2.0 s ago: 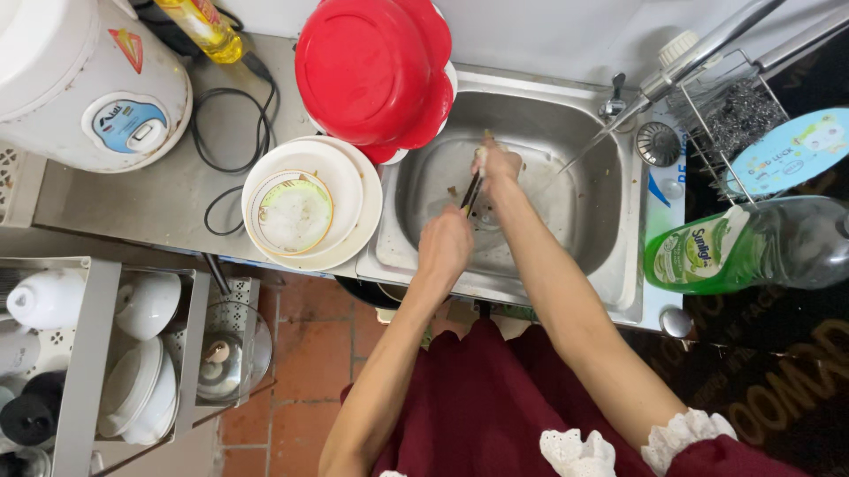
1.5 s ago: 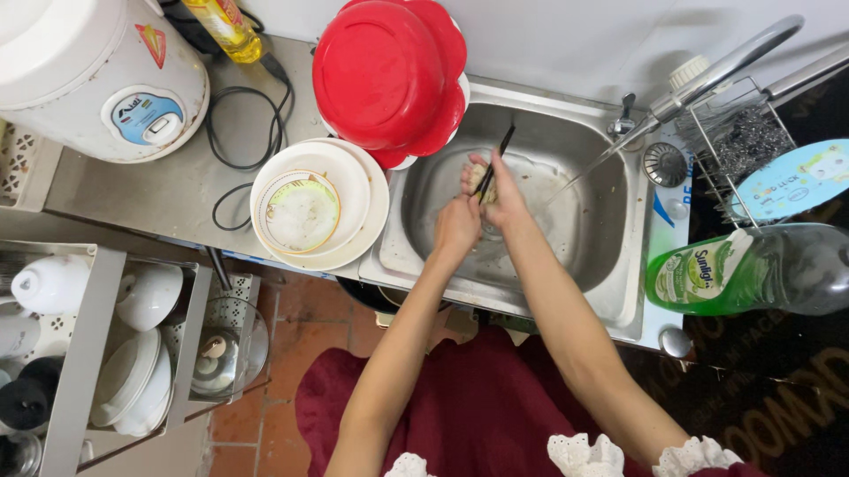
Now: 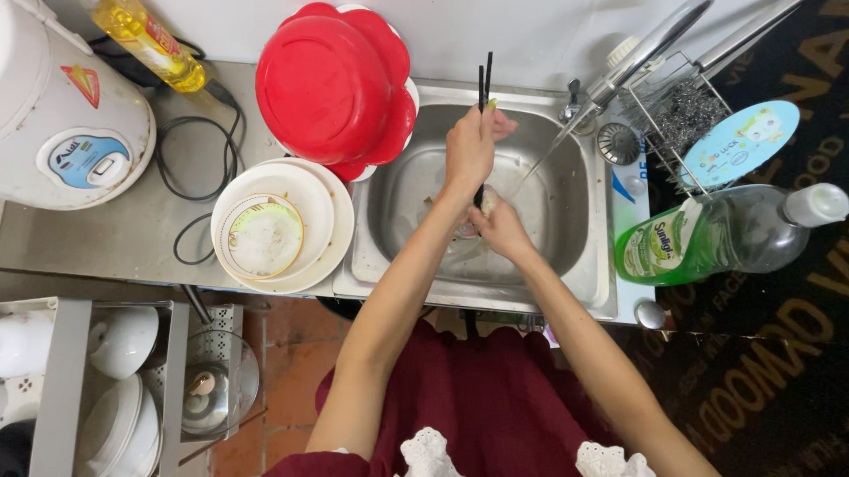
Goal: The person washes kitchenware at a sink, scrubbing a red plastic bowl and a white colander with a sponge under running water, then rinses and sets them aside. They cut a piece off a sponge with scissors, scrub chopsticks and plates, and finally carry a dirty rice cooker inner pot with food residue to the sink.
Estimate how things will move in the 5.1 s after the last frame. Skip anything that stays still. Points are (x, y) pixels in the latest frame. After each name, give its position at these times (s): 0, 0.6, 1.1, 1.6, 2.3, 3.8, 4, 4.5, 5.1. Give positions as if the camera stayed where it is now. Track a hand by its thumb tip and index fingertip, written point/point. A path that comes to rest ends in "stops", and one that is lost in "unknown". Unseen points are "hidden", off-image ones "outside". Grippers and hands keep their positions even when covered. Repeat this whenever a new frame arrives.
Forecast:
pair of black chopsticks: (483, 126) (466, 129) (477, 151) (485, 169) (532, 187) (529, 177) (528, 174) (525, 173) (551, 195)
worn beige sponge: (487, 201) (490, 206) (326, 164) (326, 205) stops
left hand: (489, 104)/(501, 118) (468, 136)/(474, 129) (427, 182)/(436, 173) (484, 173)/(487, 179) (534, 169)/(542, 167) (533, 185)/(533, 175) (527, 182)/(530, 171) (520, 196)/(522, 187) (490, 263)/(494, 198)
right hand: (468, 205)/(467, 199) (467, 209)/(487, 207) (332, 154)/(314, 150) (472, 151)/(478, 133) (551, 129)/(554, 144) (541, 135)/(557, 146) (547, 128)/(556, 137) (531, 137)/(529, 149) (547, 181)/(557, 195)

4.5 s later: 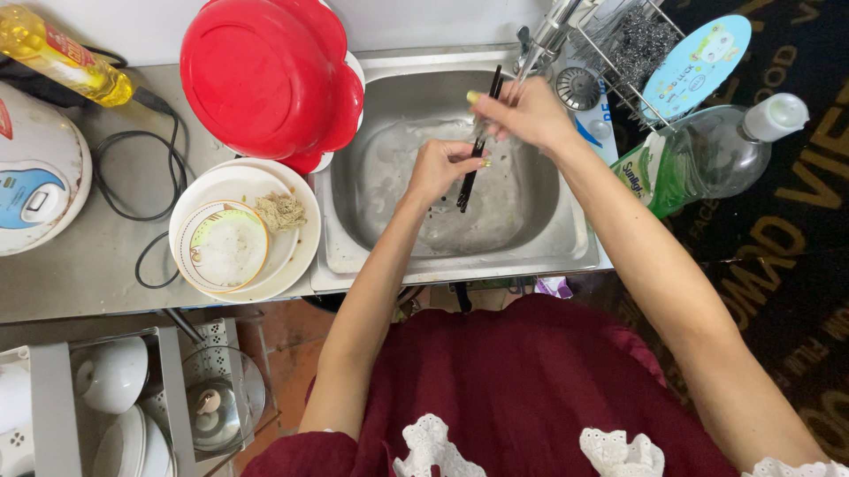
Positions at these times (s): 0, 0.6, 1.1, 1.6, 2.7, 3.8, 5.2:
pair of black chopsticks: (480, 140) (510, 158) (506, 160) (474, 193) (449, 148) (443, 163) (456, 150)
left hand: (481, 165)/(482, 155) (467, 237)/(459, 171) (428, 207)/(425, 166) (389, 188)/(370, 176) (382, 198)/(363, 179) (393, 211)/(370, 183) (393, 209)/(372, 184)
right hand: (477, 101)/(479, 114) (503, 145)/(516, 157) (502, 147)/(509, 156) (464, 186)/(475, 191) (437, 155)/(440, 158) (437, 161)/(437, 165) (440, 155)/(443, 163)

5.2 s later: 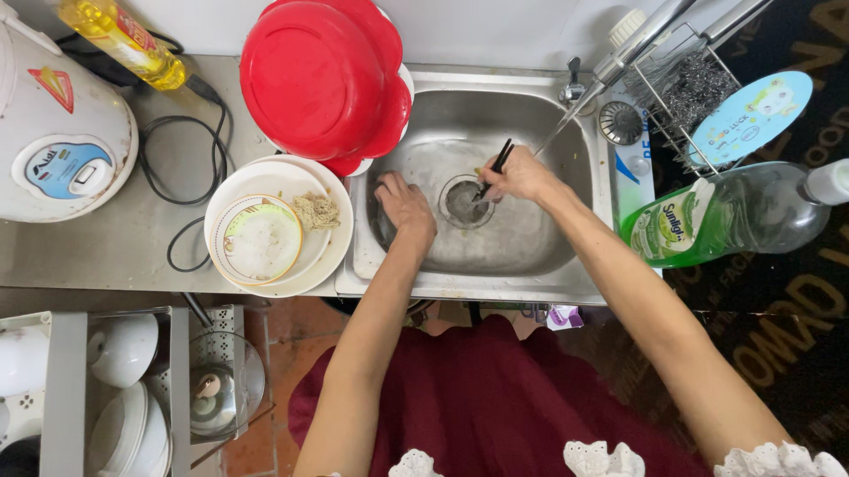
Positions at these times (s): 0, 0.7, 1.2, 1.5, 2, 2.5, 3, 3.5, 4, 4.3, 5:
pair of black chopsticks: (494, 170) (488, 171) (483, 171) (497, 160) (498, 171) (542, 158) (469, 167) (437, 182) (573, 225) (594, 230) (593, 234)
left hand: (420, 218)/(403, 191) (419, 220)/(402, 190) (419, 221)/(402, 192) (419, 222)/(403, 193) (427, 229)/(408, 189) (541, 188)/(544, 184) (481, 188)/(480, 180) (458, 203)/(456, 195) (537, 144)/(553, 159) (604, 138)/(597, 151) (557, 121)/(576, 142)
right hand: (477, 172)/(479, 180) (474, 174)/(477, 180) (471, 174)/(474, 183) (487, 158)/(490, 168) (486, 172)/(490, 183) (533, 154)/(543, 152) (488, 194)/(495, 188) (487, 146)/(479, 151) (579, 202)/(561, 204) (600, 208)/(581, 210) (604, 210)/(579, 215)

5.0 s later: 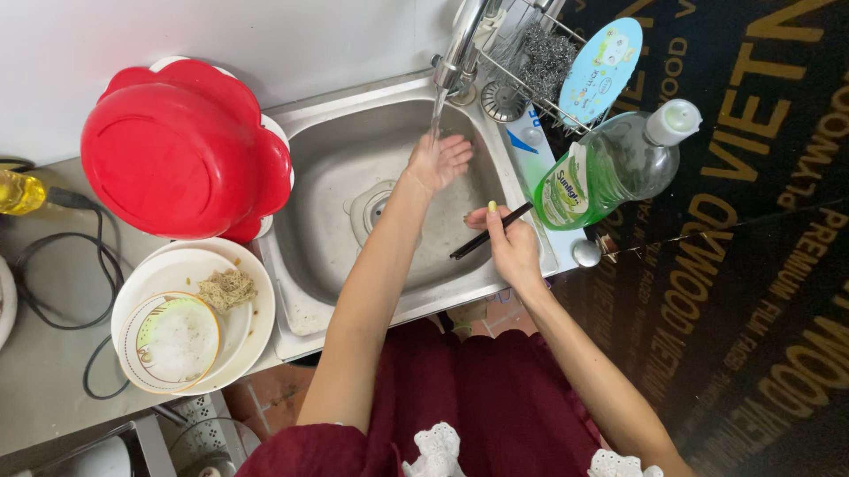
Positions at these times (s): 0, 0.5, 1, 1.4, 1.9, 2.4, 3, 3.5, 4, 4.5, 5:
pair of black chopsticks: (491, 232) (509, 226) (501, 224) (387, 215) (329, 222) (328, 206) (356, 135) (354, 146) (352, 127) (356, 169) (367, 187)
worn beige sponge: (227, 289) (227, 289) (227, 289) (227, 289) (225, 296) (344, 187) (400, 189) (397, 207) (405, 225) (231, 252) (173, 352)
left hand: (436, 126)/(462, 138) (446, 133)/(476, 174) (416, 209)/(393, 234) (408, 255)/(414, 239) (373, 247)/(380, 240) (343, 229)/(360, 222) (387, 175)/(396, 169) (369, 173)/(382, 169) (370, 149)/(379, 155) (378, 201)/(375, 196) (387, 213)/(387, 205)
right hand: (491, 207)/(474, 217) (514, 201)/(493, 211) (501, 198)/(484, 212) (370, 203)/(372, 210) (203, 328)/(171, 311) (316, 202)/(308, 201) (384, 206)/(394, 199) (379, 216)/(372, 211) (403, 204)/(404, 231) (239, 288)/(181, 256) (200, 288)/(192, 259)

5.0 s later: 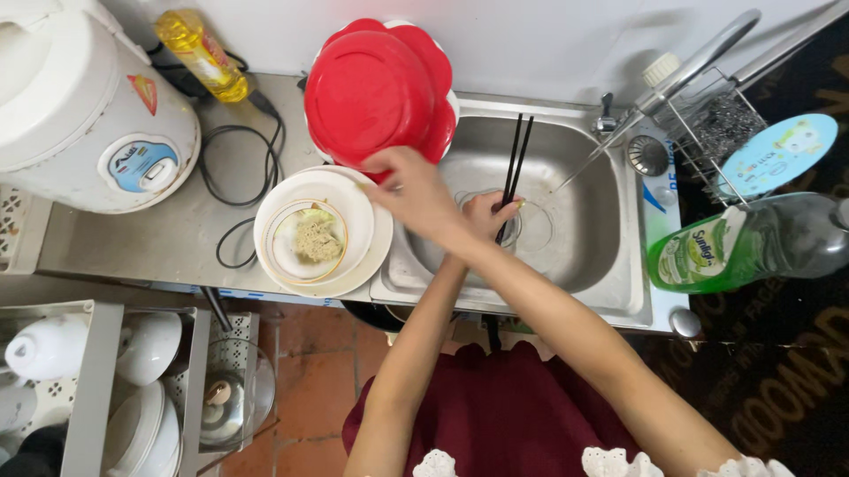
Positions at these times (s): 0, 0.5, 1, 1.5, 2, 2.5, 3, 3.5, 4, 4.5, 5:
pair of black chopsticks: (512, 178) (555, 192) (577, 169) (542, 203) (517, 199) (516, 188) (520, 206) (540, 254) (413, 299) outside outside
left hand: (519, 206)/(520, 200) (553, 213)/(566, 207) (551, 177)/(551, 208) (522, 194)/(520, 208) (482, 225)/(483, 211) (517, 212)/(509, 207) (495, 249)/(477, 212) (531, 273)/(499, 222) (408, 327)/(390, 302) outside outside
right hand: (375, 192)/(379, 167) (562, 159)/(557, 153) (575, 150)/(569, 167) (542, 187)/(545, 193) (514, 188)/(517, 191) (508, 182)/(518, 187) (507, 194)/(513, 200) (527, 250)/(530, 245) (375, 318)/(392, 318) outside outside

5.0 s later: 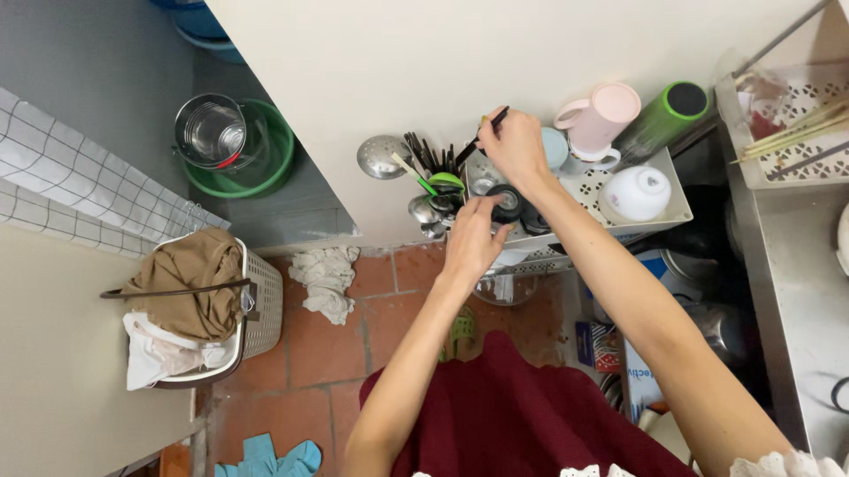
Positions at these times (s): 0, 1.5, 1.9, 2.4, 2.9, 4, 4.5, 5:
stack of white plates: (844, 241) (844, 241) outside outside outside outside outside outside
left hand: (507, 227)/(499, 195) (787, 373)/(801, 347) outside outside outside outside outside outside
right hand: (485, 119)/(485, 129) outside outside outside outside outside outside outside

